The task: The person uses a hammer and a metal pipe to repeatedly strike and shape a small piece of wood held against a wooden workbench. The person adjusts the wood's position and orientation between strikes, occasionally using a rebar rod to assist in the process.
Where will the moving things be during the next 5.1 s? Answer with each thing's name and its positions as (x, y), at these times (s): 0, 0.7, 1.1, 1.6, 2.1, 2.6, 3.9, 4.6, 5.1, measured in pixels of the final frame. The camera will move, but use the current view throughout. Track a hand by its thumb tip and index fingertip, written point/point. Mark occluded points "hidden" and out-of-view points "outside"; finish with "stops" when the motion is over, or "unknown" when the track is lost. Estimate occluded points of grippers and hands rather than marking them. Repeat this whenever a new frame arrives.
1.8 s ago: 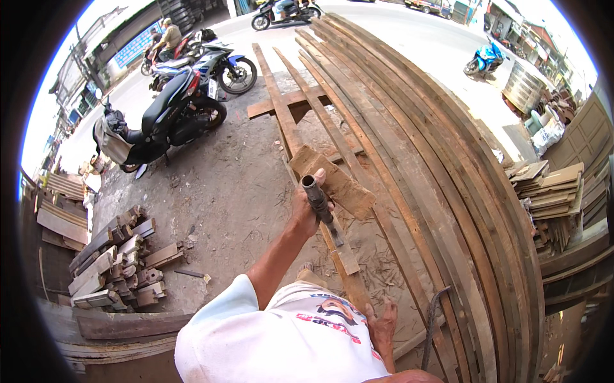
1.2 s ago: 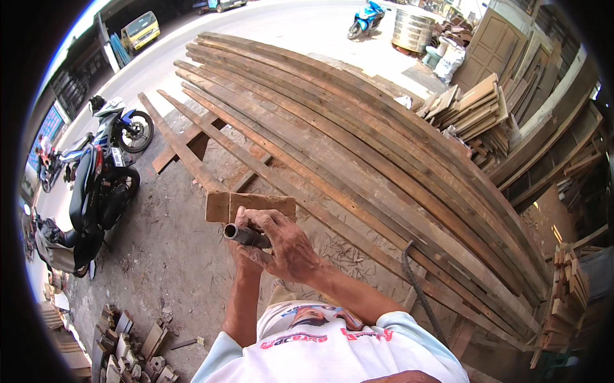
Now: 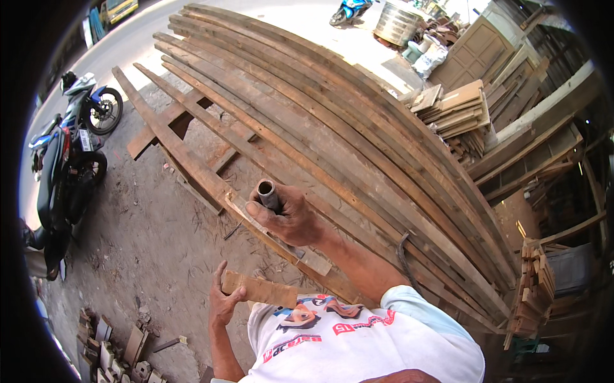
claw hammer with metal pipe handle: (272, 201) (255, 199) (250, 198) (239, 211) (262, 227) (288, 240) (308, 252) (358, 256) (369, 258)
small tan wooden block: (259, 290) (265, 279) (264, 269) (262, 258) (276, 254) (276, 254) (276, 254) (291, 244) (276, 244)
left hand: (248, 287)/(232, 270) (272, 289)/(263, 277) (278, 276)/(268, 267) (274, 265)/(264, 260) (257, 215)/(232, 206) (252, 181)/(239, 171) (240, 185)/(221, 183) (286, 269)/(258, 247) (274, 267)/(251, 245)
right hand: (250, 208)/(261, 208) (207, 157)/(222, 168) (197, 147)/(209, 162) (193, 152)/(207, 166) (229, 140)/(242, 162) (261, 185)/(276, 198) (363, 249)/(359, 248) (418, 277)/(403, 276) (459, 260)/(435, 261)

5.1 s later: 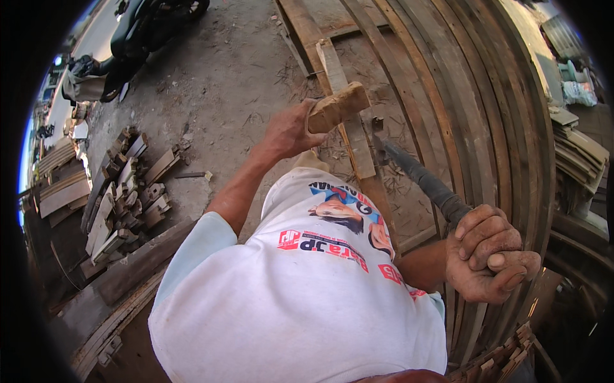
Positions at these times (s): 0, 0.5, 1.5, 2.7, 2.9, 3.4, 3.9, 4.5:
claw hammer with metal pipe handle: (432, 187) (420, 210) (429, 212) (458, 226) (454, 223) (458, 227) (457, 224) (455, 229)
small tan wooden block: (337, 107) (368, 128) (428, 153) (451, 185) (446, 181) (451, 187) (445, 190) (444, 199)
short rough plank with nails: (350, 123) (350, 123) (350, 123) (350, 123) (346, 112) (362, 72) (320, 104) (330, 111)
left hand: (324, 139)/(314, 105) (354, 155)/(363, 134) (411, 181)/(414, 156) (330, 124)/(360, 109) (337, 118)/(359, 110) (340, 98)/(342, 68) (331, 87)/(313, 76) (331, 82)/(312, 79)
right hand: (520, 287)/(498, 260) (477, 298)/(470, 275) (422, 175)/(443, 171) (453, 198)/(487, 187) (444, 195)/(479, 181) (450, 199)/(486, 188) (443, 199)/(477, 184) (442, 204)/(479, 189)

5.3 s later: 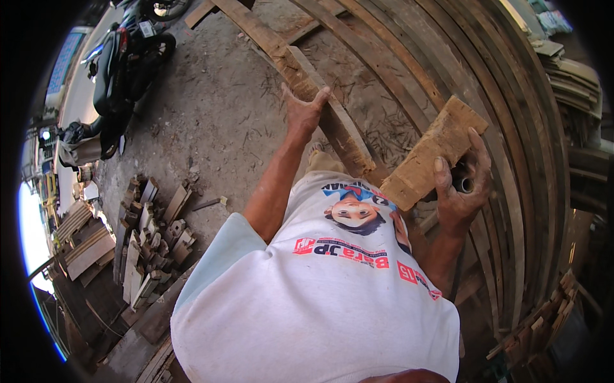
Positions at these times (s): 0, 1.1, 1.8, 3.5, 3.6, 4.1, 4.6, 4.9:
claw hammer with metal pipe handle: (462, 183) (459, 189) (440, 181) (439, 209) (443, 211) (437, 176) (385, 138) (408, 155)
small tan wooden block: (434, 154) (428, 163) (407, 171) (356, 136) (345, 133) (310, 98) (310, 97) (310, 78)
short rough plank with nails: (328, 108) (340, 108) (339, 114) (315, 120) (315, 120) (315, 120) (332, 113) (337, 111)
left hand: (326, 90)/(296, 81) (347, 88)/(283, 74) (348, 100)/(334, 69) (364, 187)/(352, 132) (357, 182)/(342, 130) (319, 131)/(298, 97) (316, 127)/(301, 94) (317, 110)/(300, 83)
right hand: (440, 161)/(471, 133) (435, 166)/(464, 132) (420, 159)/(435, 123) (439, 160)/(479, 124) (448, 161)/(492, 125) (492, 140)/(470, 135) (366, 148)/(382, 132) (370, 139)/(381, 134)

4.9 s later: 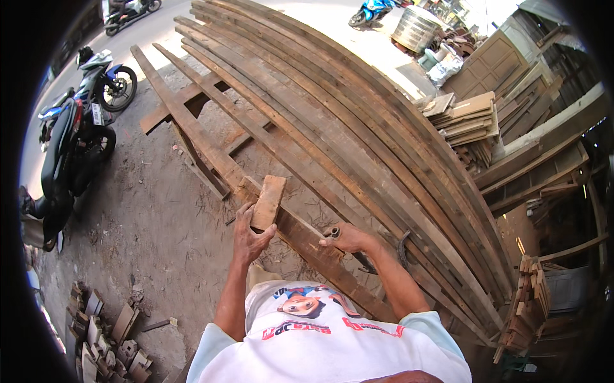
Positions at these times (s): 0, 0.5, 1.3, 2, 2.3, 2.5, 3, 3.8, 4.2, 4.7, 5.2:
claw hammer with metal pipe handle: (351, 248) (338, 250) (386, 237) (273, 152) (265, 150) (263, 145) (264, 144) (277, 145) (298, 142) (330, 164) (301, 165)
small tan wooden block: (268, 202) (273, 205) (276, 209) (274, 215) (280, 214) (279, 217) (271, 218) stops
short rough plank with nails: (292, 227) (290, 233) (292, 239) (292, 239) (292, 239) (292, 239) (283, 229) (285, 228) (290, 225) (290, 226) (282, 230)
left hand: (274, 229)/(256, 206) (278, 230)/(259, 207) (272, 234)/(261, 206) (275, 240)/(268, 208) (280, 242)/(270, 210) (280, 246)/(271, 212) (246, 177)/(247, 178) (259, 187)/(256, 191) (252, 174)/(259, 191) (258, 171)/(262, 186) (255, 187)/(251, 191)
right hand: (319, 244)/(324, 239) (318, 254)/(320, 250) (401, 218)/(395, 218) (241, 81)/(250, 94) (233, 82)/(245, 95) (240, 79)/(257, 98) (233, 81)/(247, 98) (253, 91)/(262, 108) (284, 92)/(291, 107) (329, 147)/(335, 154) (293, 141)/(294, 158)

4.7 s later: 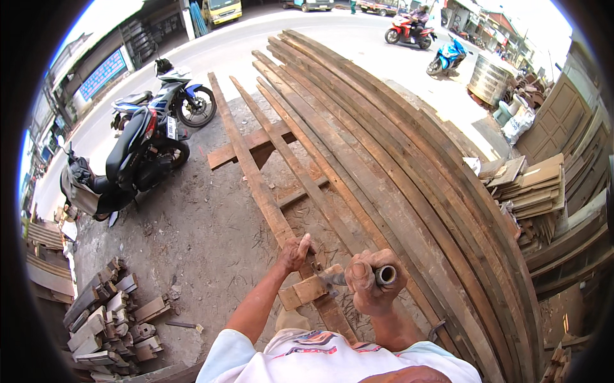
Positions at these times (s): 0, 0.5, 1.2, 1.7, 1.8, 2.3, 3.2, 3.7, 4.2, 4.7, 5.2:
claw hammer with metal pipe handle: (353, 278) (322, 276) (341, 274) (327, 259) (334, 268) (328, 275) (347, 319) (349, 323) (350, 320) (343, 318) (340, 310)
short rough plank with nails: (323, 299) (317, 299) (325, 302) (327, 303) (327, 302) (328, 300) (323, 303) stops
left hand: (310, 236)/(313, 249) (305, 249)/(302, 251) (313, 241)/(308, 250) (314, 244)/(311, 251) (314, 243)/(311, 250) (314, 242)/(307, 247) (306, 237)/(301, 248) (300, 277)/(308, 263) (307, 258)/(311, 250) (299, 292)/(281, 256) (307, 304)/(275, 258)
right hand: (354, 263)/(363, 266) (317, 253)/(319, 265) (376, 281)/(367, 288) (362, 230)/(359, 246) (364, 241)/(362, 255) (320, 270)/(328, 268) (396, 347)/(385, 345) (395, 347)/(386, 342) (409, 338)/(393, 338) (413, 338)/(392, 334) (428, 315)/(400, 317)

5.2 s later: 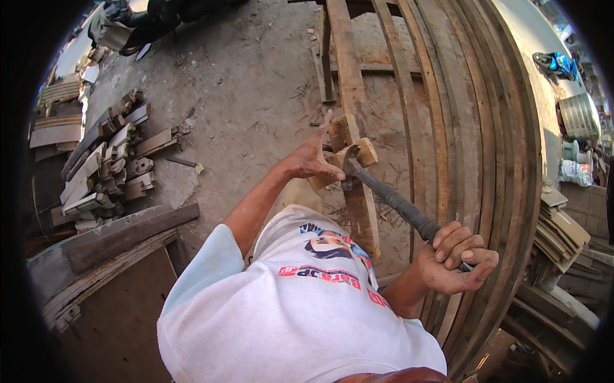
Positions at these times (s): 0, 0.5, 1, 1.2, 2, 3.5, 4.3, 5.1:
claw hammer with metal pipe handle: (405, 209) (423, 229) (388, 247) (383, 244) (442, 299) hidden (490, 202) (437, 283)
small tan wooden block: (343, 161) (347, 162) (362, 157) (386, 154) (419, 180) (424, 176) (414, 176) (406, 157)
short rough plank with nails: (357, 191) (357, 191) (364, 185) (376, 184) (392, 203) stops
left hand: (343, 180)/(327, 112) (347, 173)/(329, 124) (362, 167)/(346, 123) (387, 166)/(378, 117) (396, 192)/(414, 161) (402, 179)/(428, 154) (398, 182)/(421, 153) (381, 166)/(395, 144)
right hand: (493, 272)/(468, 256) (511, 282)/(482, 271) (371, 234)/(380, 232) (370, 231)/(377, 229) (450, 272)/(447, 280) unknown

